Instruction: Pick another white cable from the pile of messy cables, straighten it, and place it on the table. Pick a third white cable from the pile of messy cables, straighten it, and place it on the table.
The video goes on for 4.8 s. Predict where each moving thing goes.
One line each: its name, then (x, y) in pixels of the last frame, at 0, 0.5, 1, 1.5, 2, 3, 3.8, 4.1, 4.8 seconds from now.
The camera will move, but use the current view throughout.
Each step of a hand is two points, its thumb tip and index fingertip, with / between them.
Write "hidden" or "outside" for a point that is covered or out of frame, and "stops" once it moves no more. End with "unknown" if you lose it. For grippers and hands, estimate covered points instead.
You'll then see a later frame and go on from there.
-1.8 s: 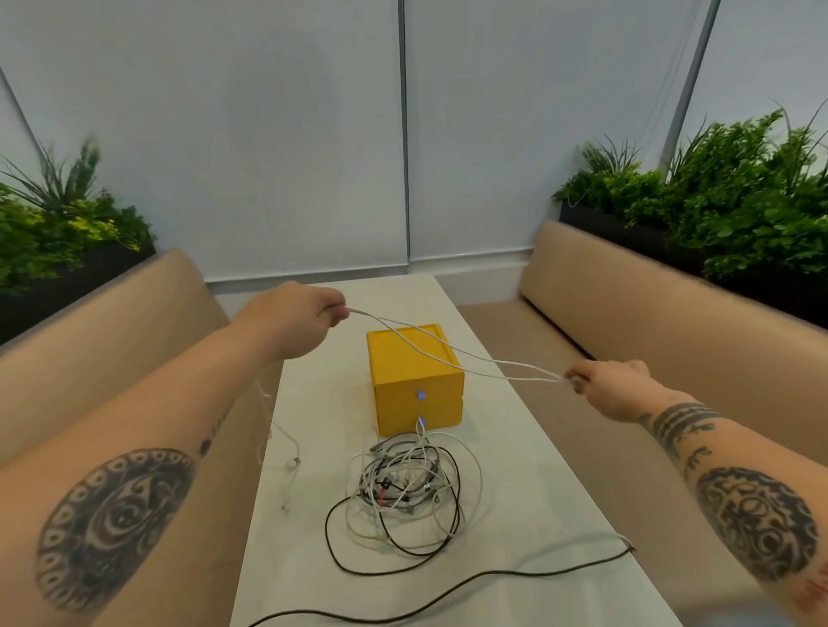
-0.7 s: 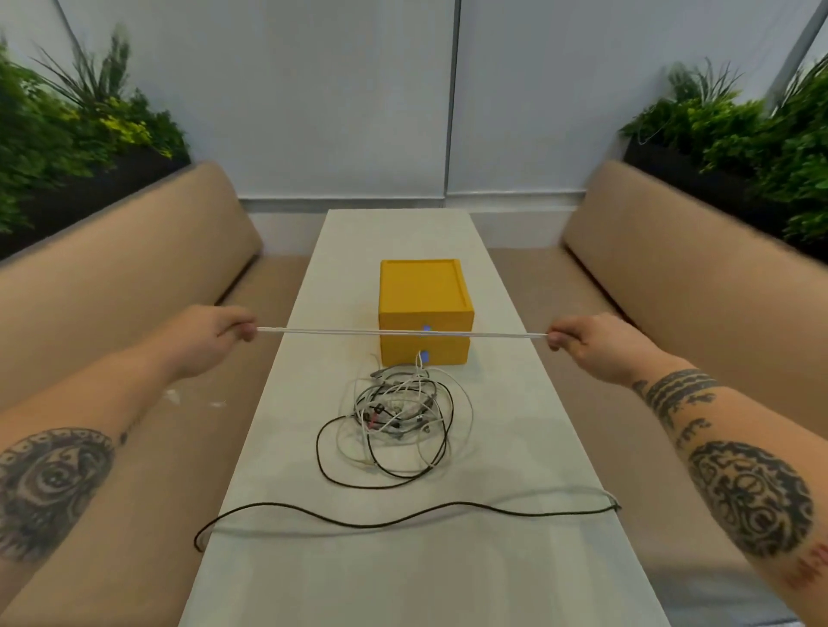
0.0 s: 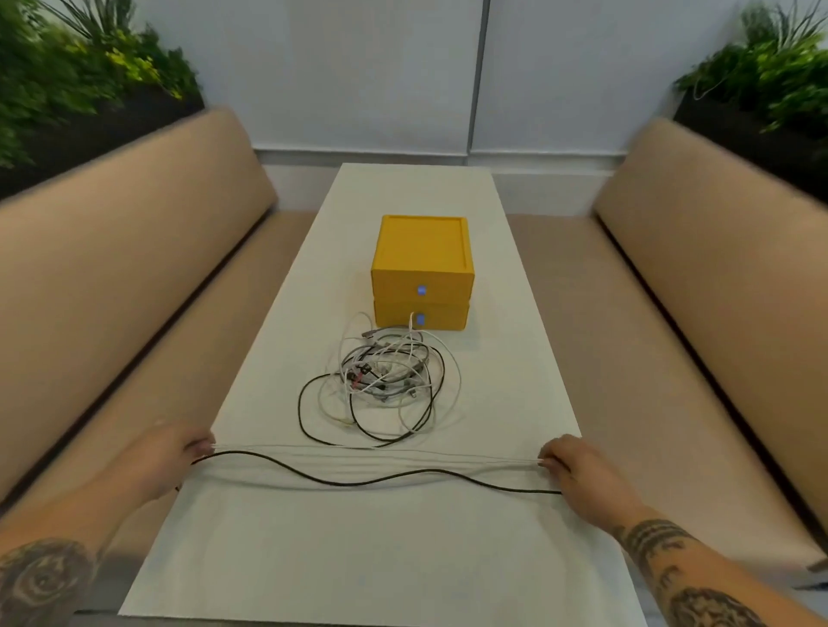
thin white cable, doubled: (378, 452) (390, 449) (381, 490) (368, 464) stops
white USB cable: (391, 368) (391, 368) (391, 368) (391, 368) (396, 360) (436, 134) (500, 67) (485, 186) (439, 286)
thick black cable: (388, 477) (388, 477) (387, 500) stops
left hand: (203, 447)/(203, 452) (248, 464)/(261, 436) (274, 504)/(282, 488) (316, 405)/(307, 425) (358, 351)/(358, 338) (379, 276)/(374, 260) (395, 203)/(404, 222) (354, 224)/(367, 235) (337, 191)/(343, 208)
right hand: (545, 461)/(540, 473) (526, 469)/(523, 447) (478, 494)/(474, 489) (462, 439)/(467, 445) (408, 333)/(412, 349) (422, 27)/(413, 45) outside (603, 59)/(582, 68) (534, 272)/(546, 287)

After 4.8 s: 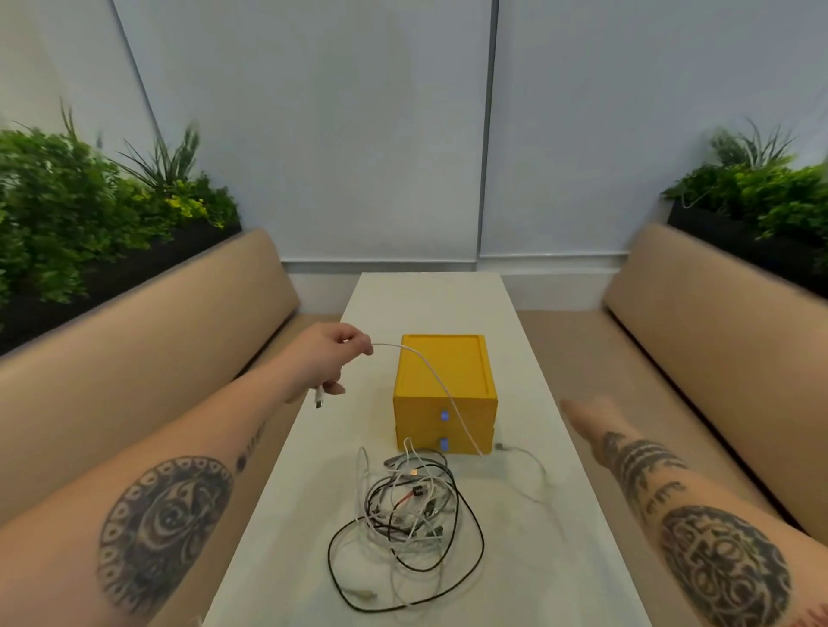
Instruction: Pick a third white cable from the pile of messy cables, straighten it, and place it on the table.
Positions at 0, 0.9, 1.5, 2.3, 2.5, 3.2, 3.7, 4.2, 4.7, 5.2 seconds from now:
white USB cable: (463, 416) (463, 383) (440, 328) (481, 302) (466, 277) (437, 334) (434, 411) (435, 543) outside outside
left hand: (364, 340)/(369, 355) (398, 335)/(407, 352) (329, 311)/(343, 323) (436, 288)/(401, 284) (428, 282)/(389, 268) (358, 322)/(370, 337) (275, 388)/(271, 409) (232, 526)/(226, 556) outside outside
right hand: (560, 404)/(574, 417) (424, 337)/(432, 358) (518, 337)/(522, 364) (493, 295)/(490, 316) (496, 273)/(496, 294) (506, 348)/(509, 374) (606, 446)/(610, 472) (678, 586)/(665, 605) outside outside

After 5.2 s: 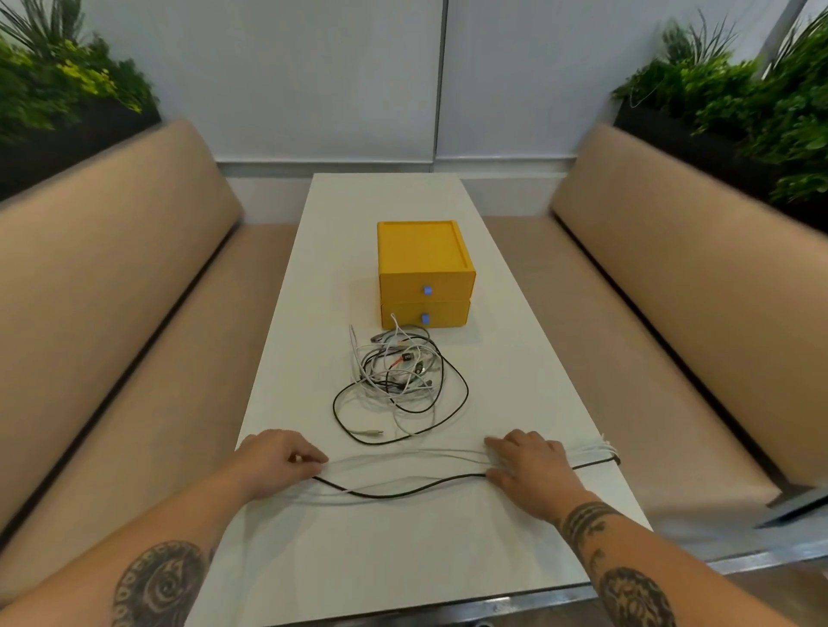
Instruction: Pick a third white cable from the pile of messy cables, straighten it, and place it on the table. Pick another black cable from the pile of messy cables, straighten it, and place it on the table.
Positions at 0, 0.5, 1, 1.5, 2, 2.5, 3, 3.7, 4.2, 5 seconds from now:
black USB cable: (392, 441) (392, 441) (392, 441) (424, 414) (435, 234) (476, 31) outside (480, 160) (497, 216) (467, 240)
left hand: (319, 469)/(323, 470) (335, 438)/(336, 448) (369, 433)/(366, 416) (368, 407)/(356, 408) (351, 318)/(359, 325) (412, 226)/(426, 232) (456, 194)/(455, 200) (419, 143)/(430, 164) (438, 185)/(439, 208) (389, 226)/(394, 246)
right hand: (488, 467)/(486, 441) (493, 452)/(490, 446) (465, 417)/(453, 401) (443, 394)/(441, 398) (444, 228)/(442, 239) (495, 36)/(492, 48) outside/(535, 3) (529, 154)/(522, 176) (540, 251)/(536, 263) (533, 232)/(533, 259)

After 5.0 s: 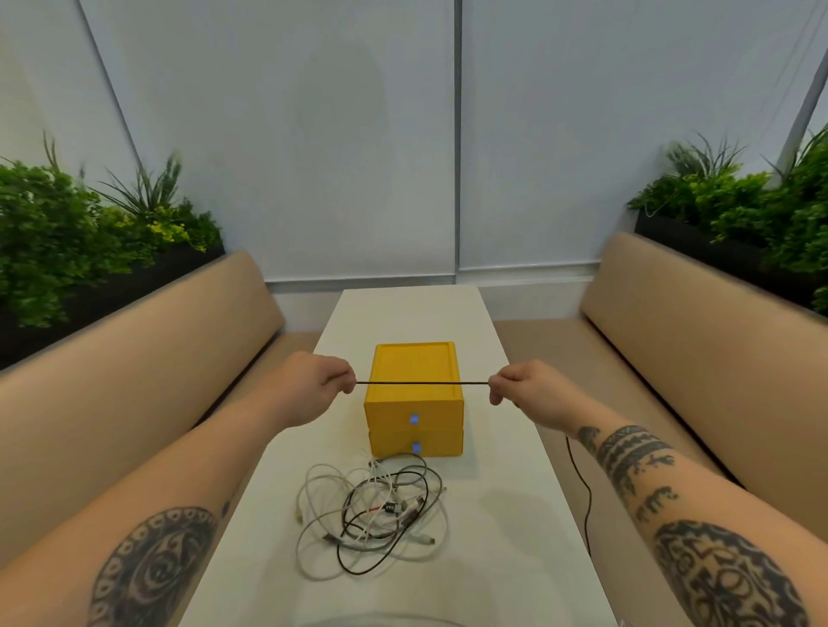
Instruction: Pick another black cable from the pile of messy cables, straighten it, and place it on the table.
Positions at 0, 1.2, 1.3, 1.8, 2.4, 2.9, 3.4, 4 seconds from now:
black USB cable: (424, 383) (338, 407) (346, 420) (353, 496) (345, 613) outside outside outside
left hand: (344, 372)/(349, 391) (227, 381)/(234, 385) (215, 390)/(216, 406) (151, 453)/(153, 470) (142, 617)/(149, 620) (185, 626)/(195, 615) (255, 586)/(256, 590) (365, 564)/(359, 529)
right hand: (491, 376)/(493, 405) (433, 432)/(435, 465) (462, 453)/(465, 486) (550, 554)/(550, 586) outside outside outside/(476, 626) (395, 559)/(380, 528)

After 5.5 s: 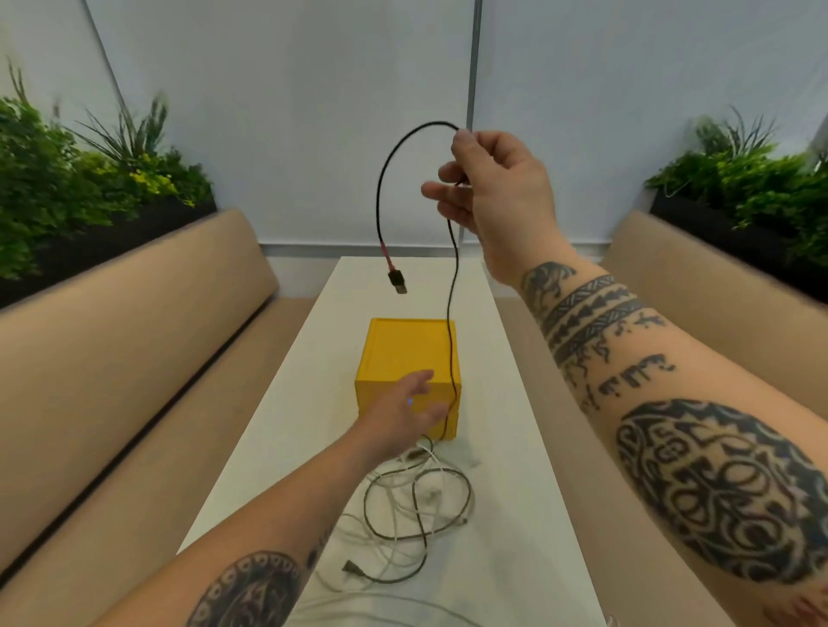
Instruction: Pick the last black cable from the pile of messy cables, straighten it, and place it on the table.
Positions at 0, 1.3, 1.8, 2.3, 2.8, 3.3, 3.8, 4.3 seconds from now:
black cable with red ends: (453, 233) (413, 440) (486, 424) (500, 421) (502, 419) (460, 342) (394, 339) (380, 365)
left hand: (446, 398)/(432, 369) (435, 367)/(429, 365) (425, 329)/(433, 310) (430, 347)/(437, 373) (427, 349)/(436, 365) (368, 329)/(382, 347) (274, 345)/(281, 366) (307, 353)/(302, 385)
right hand: (460, 137)/(454, 154) (454, 338)/(440, 378) (451, 359)/(444, 371) (466, 349)/(454, 351) (452, 345)/(452, 350) (486, 339)/(481, 350) (468, 343)/(469, 353) (388, 375)/(397, 378)

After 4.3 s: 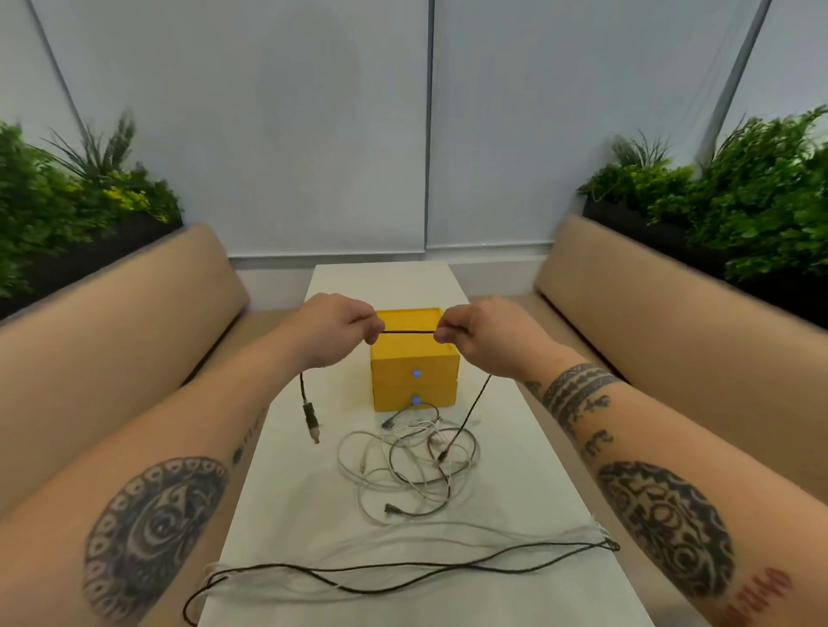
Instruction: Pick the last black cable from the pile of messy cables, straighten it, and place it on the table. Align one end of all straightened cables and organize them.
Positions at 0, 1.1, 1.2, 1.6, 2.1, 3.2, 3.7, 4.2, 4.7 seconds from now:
black cable with red ends: (411, 332) (397, 487) (398, 502) (391, 559) hidden hidden hidden hidden hidden
bundle of black and white cables: hidden hidden hidden hidden (405, 572) (375, 435) (438, 439) (467, 439) (466, 450)
left hand: (376, 316)/(371, 341) (258, 480)/(264, 496) (259, 501)/(265, 514) (266, 569)/(274, 577) (265, 571)/(276, 573) (342, 356)/(348, 370) (444, 403)/(446, 413) (477, 398)/(474, 410) (471, 396)/(467, 415)
right hand: (437, 326)/(439, 332) (521, 485)/(521, 497) (521, 499)/(515, 507) (499, 533)/(496, 515) (295, 605)/(308, 584) (376, 460)/(377, 456) (466, 341)/(458, 339) (467, 319)/(465, 315) (475, 335)/(477, 330)

